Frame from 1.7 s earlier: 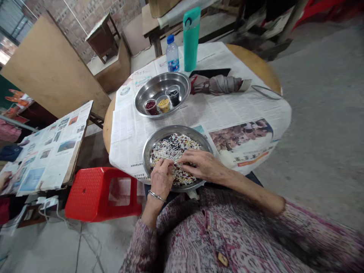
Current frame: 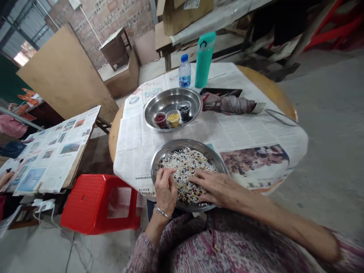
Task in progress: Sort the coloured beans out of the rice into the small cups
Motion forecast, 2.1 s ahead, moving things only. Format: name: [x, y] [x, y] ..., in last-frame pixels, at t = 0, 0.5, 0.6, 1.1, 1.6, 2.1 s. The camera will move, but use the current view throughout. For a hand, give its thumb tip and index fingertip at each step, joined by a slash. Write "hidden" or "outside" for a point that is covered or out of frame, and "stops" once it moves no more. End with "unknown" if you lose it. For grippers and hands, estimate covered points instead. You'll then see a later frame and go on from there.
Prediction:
rice and coloured bean mixture: [187, 174] [185, 170] stops
left hand: [169, 174]/[177, 172] [172, 166]/[173, 158] [178, 169]/[172, 151] [178, 173]/[183, 169] [197, 186]/[202, 185] [174, 185]/[174, 166]
right hand: [199, 190]/[188, 182] [192, 156]/[186, 150] [190, 161]/[187, 149] [190, 171]/[183, 171] [205, 172]/[194, 169] [201, 168]/[193, 167]

